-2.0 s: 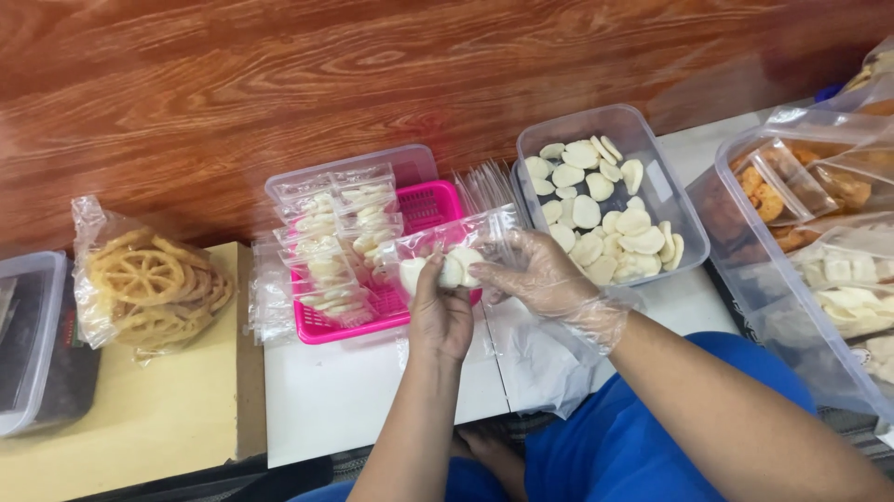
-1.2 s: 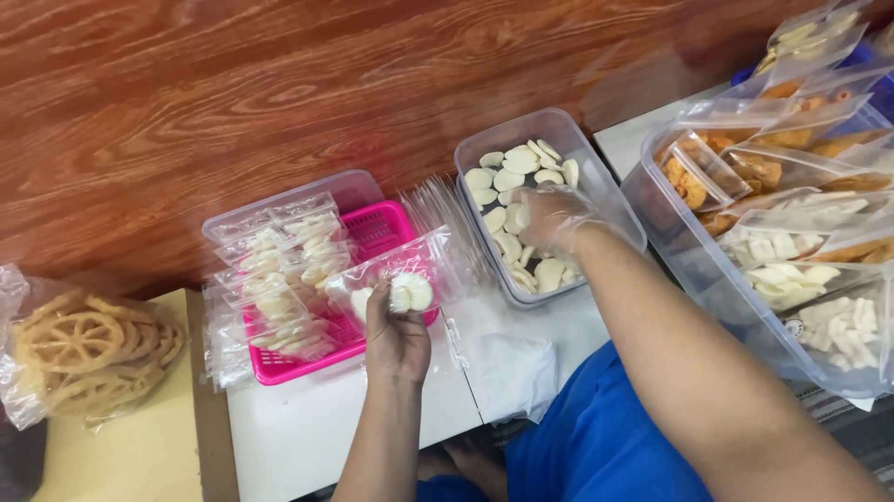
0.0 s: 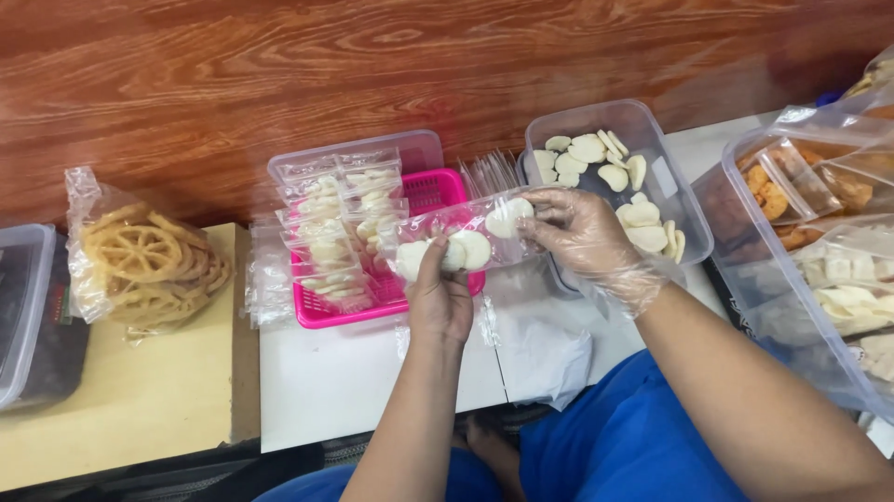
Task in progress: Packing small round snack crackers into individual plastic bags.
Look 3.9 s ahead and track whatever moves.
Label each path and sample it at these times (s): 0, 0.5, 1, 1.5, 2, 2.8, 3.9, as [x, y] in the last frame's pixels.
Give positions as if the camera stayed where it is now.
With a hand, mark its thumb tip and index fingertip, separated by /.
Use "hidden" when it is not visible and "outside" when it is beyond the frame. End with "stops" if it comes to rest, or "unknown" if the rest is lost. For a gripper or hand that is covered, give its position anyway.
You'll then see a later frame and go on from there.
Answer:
round white cracker: [508, 218] [501, 219] [496, 228] [501, 239] [493, 228] [477, 222] [485, 223]
left hand: [444, 244]/[431, 240] [443, 242]/[431, 240] [444, 245]/[430, 241] [444, 242]/[427, 236] [446, 246]/[434, 239] [441, 241]/[431, 237] [462, 250]/[452, 240]
right hand: [518, 225]/[519, 199] [528, 227]/[531, 205] [518, 225]/[528, 214] [525, 239]/[526, 218] [521, 234]/[530, 215] [516, 239]/[496, 232] [514, 245]/[512, 224]

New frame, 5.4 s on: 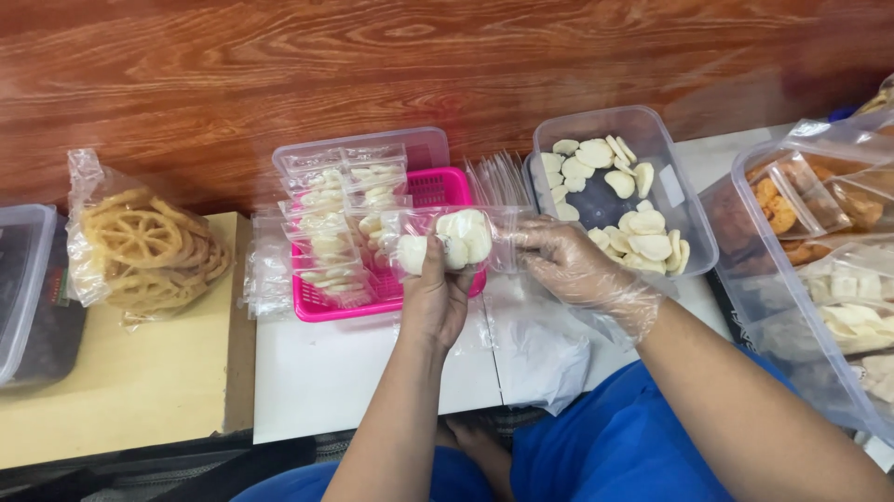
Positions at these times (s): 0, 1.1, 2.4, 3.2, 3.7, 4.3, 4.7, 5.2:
left hand: [436, 236]/[445, 225] [436, 244]/[435, 233] [448, 231]/[447, 231] [465, 236]/[451, 241] [448, 220]/[442, 232] [467, 231]/[458, 233] [470, 235]/[467, 238] [474, 237]/[470, 241]
right hand: [522, 261]/[489, 241] [515, 274]/[478, 238] [492, 257]/[476, 233] [492, 263]/[473, 224] [488, 260]/[479, 249] [482, 256]/[487, 246] [482, 249]/[482, 212] [493, 255]/[499, 255]

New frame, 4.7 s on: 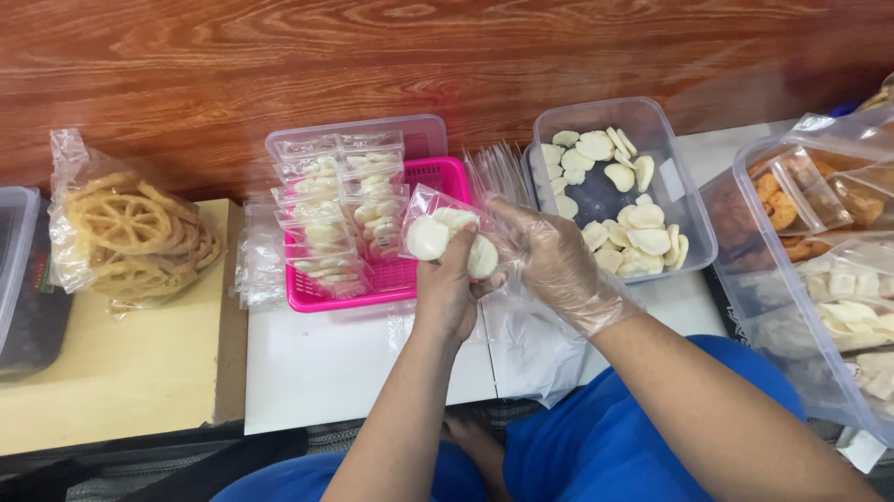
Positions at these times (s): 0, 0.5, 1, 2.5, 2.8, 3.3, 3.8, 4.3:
small clear zip bag of white crackers: [462, 241] [468, 243] [470, 241] [483, 248] [485, 246] [476, 245] [485, 242] [502, 259]
left hand: [475, 227]/[470, 230] [478, 229]/[473, 233] [485, 232]/[479, 234] [465, 223]/[463, 233] [468, 225]/[464, 234] [466, 222]/[458, 235] [458, 220]/[463, 228] [477, 262]/[468, 255]
right hand: [487, 241]/[488, 204] [498, 248]/[503, 248] [505, 247]/[527, 270] [519, 246]/[517, 253] [514, 247]/[511, 249] [504, 248]/[511, 255] [502, 240]/[507, 217] [521, 259]/[525, 240]

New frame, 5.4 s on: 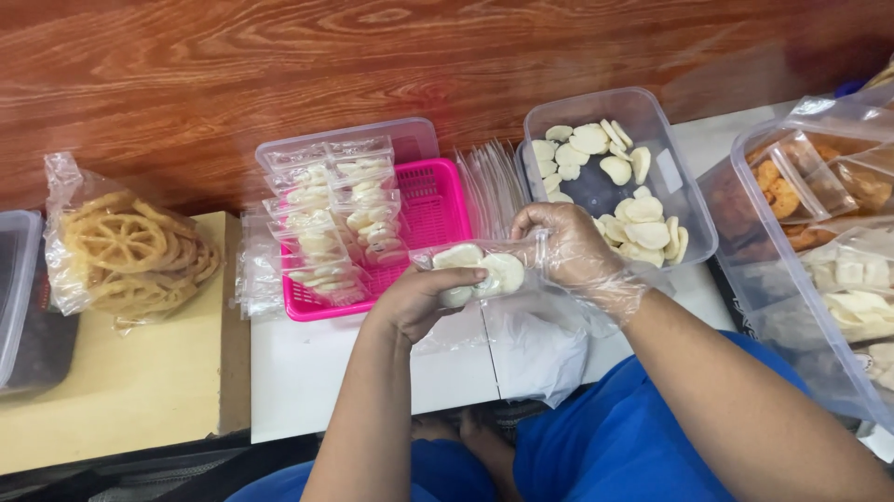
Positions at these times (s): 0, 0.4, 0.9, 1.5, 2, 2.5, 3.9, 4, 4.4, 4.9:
small clear zip bag of white crackers: [483, 269] [482, 277] [491, 268] [476, 242] [495, 238] [563, 178] [532, 191] [528, 202] [518, 179] [485, 168]
round white cracker: hidden hidden hidden hidden hidden hidden hidden hidden [574, 216] [611, 157]
left hand: [482, 280]/[474, 262] [491, 289]/[477, 273] [484, 260]/[476, 259] [470, 250]/[460, 242] [504, 269]/[481, 238] [559, 217]/[540, 184] [527, 226]/[510, 198] [528, 227]/[510, 200] [524, 207]/[500, 182] [483, 199]/[460, 169]
right hand: [500, 257]/[510, 241] [503, 255]/[505, 248] [515, 250]/[522, 236] [542, 215]/[539, 211] [525, 250]/[520, 234] [604, 192]/[618, 173] [594, 214]/[593, 190] [587, 221]/[587, 199] [576, 234]/[569, 209] [610, 166]/[610, 124]

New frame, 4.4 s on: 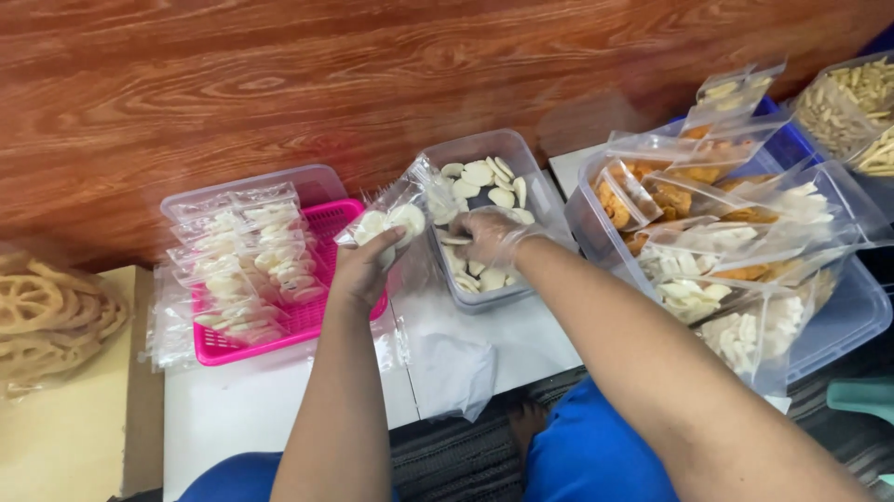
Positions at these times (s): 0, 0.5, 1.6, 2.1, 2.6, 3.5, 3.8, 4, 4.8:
small clear zip bag of white crackers: [398, 213] [360, 207] [356, 209] [378, 209] [377, 211] [373, 214] [378, 220] [380, 226] [379, 228]
round white cracker: [455, 240] [467, 188] [395, 191] [392, 196] [390, 199] [384, 200] [388, 209] stops
left hand: [403, 236]/[385, 218] [359, 233]/[340, 210] [354, 238]/[343, 218] [374, 237]/[362, 213] [377, 241]/[365, 212] [370, 235]/[365, 214] [372, 242]/[368, 220] stops
right hand: [457, 255]/[454, 235] [466, 195]/[462, 162] [415, 194]/[415, 170] [403, 210]/[397, 167] [398, 211]/[403, 182] [393, 204]/[402, 176] [397, 223]/[383, 172] [401, 237]/[383, 197] [416, 226]/[404, 225]

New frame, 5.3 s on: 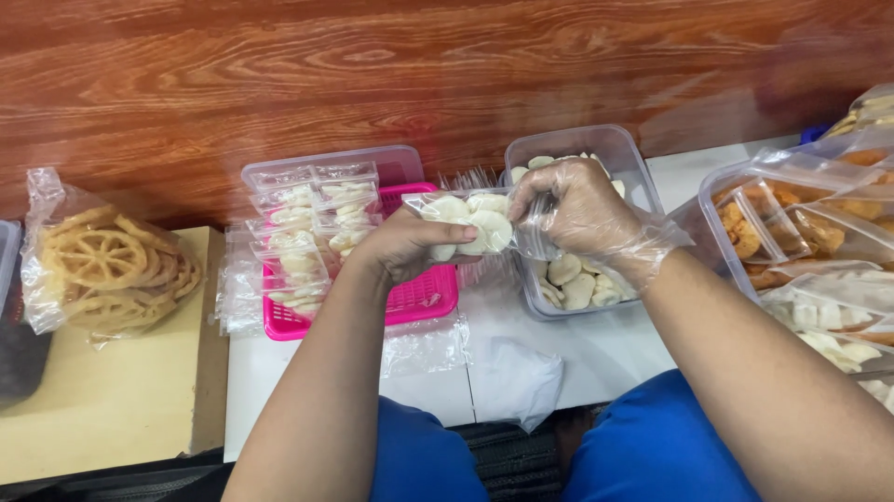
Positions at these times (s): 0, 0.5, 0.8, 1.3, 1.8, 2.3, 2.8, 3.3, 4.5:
small clear zip bag of white crackers: [476, 223] [484, 228] [485, 223] [480, 221] [480, 215] [482, 206] [481, 211] [484, 210] [485, 203]
left hand: [474, 239]/[469, 214] [470, 238]/[467, 215] [469, 234]/[466, 213] [467, 238]/[460, 214] [474, 238]/[460, 209] [476, 229]/[460, 201] [484, 235]/[461, 206] [483, 238]/[475, 202] [483, 226]/[473, 194]
right hand: [508, 229]/[512, 219] [516, 217]/[494, 185] [511, 221]/[500, 185] [502, 219]/[500, 183] [505, 197]/[509, 177] [513, 188]/[523, 170] [505, 198]/[514, 176] [513, 193]/[517, 173] [627, 270]/[584, 240]

